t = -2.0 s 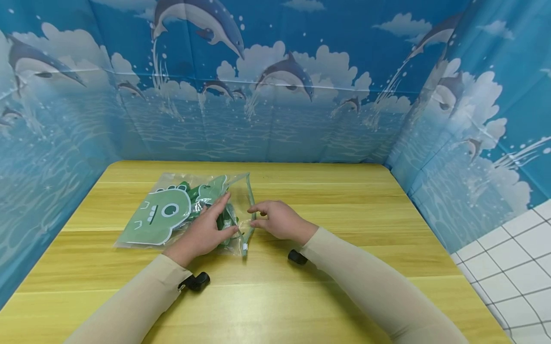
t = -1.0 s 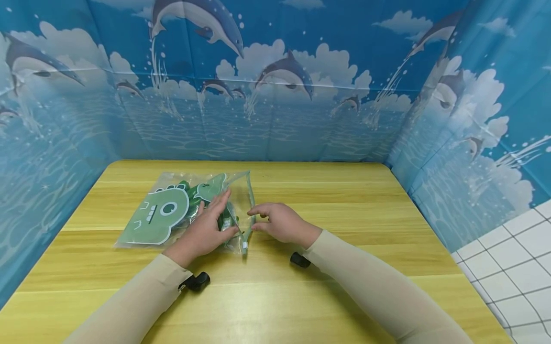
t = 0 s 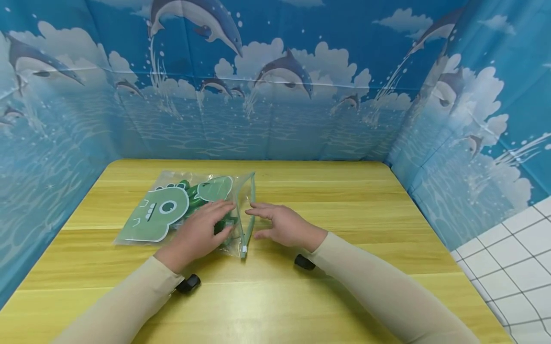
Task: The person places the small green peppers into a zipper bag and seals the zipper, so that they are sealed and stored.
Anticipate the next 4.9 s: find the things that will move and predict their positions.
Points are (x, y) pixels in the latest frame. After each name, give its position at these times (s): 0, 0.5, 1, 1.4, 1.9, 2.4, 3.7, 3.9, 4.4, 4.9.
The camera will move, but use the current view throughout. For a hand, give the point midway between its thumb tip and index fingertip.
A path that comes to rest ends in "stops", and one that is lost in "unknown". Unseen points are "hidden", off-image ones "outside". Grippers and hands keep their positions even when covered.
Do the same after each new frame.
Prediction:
left hand: (243, 217) (241, 242) (241, 251) (242, 253) (243, 253) (243, 251) (245, 251) (244, 248) (240, 238) (238, 230)

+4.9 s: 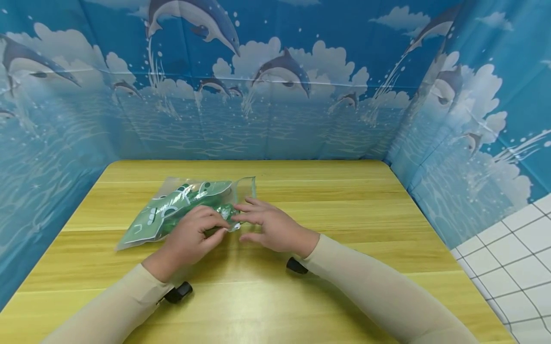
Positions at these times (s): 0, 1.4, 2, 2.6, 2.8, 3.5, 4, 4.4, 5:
right hand: (244, 230) (243, 224) (243, 225) (244, 225) (245, 225) (248, 223) (251, 223) stops

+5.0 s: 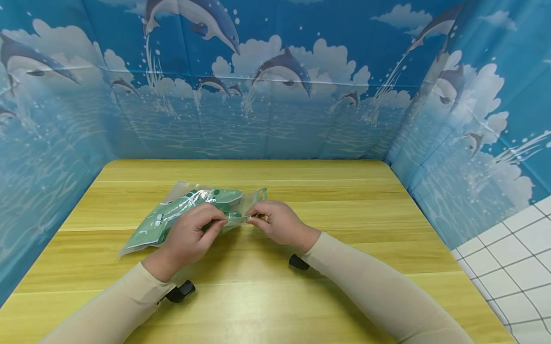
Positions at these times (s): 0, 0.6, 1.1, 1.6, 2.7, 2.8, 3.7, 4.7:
right hand: (255, 222) (257, 221) (260, 219) (263, 217) (269, 213) stops

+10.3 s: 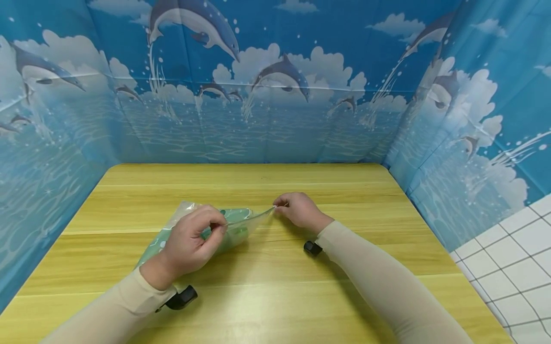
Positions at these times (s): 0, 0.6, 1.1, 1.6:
left hand: (234, 228) (249, 237) (267, 251) (276, 260)
right hand: (282, 208) (286, 200) (290, 195) (295, 194)

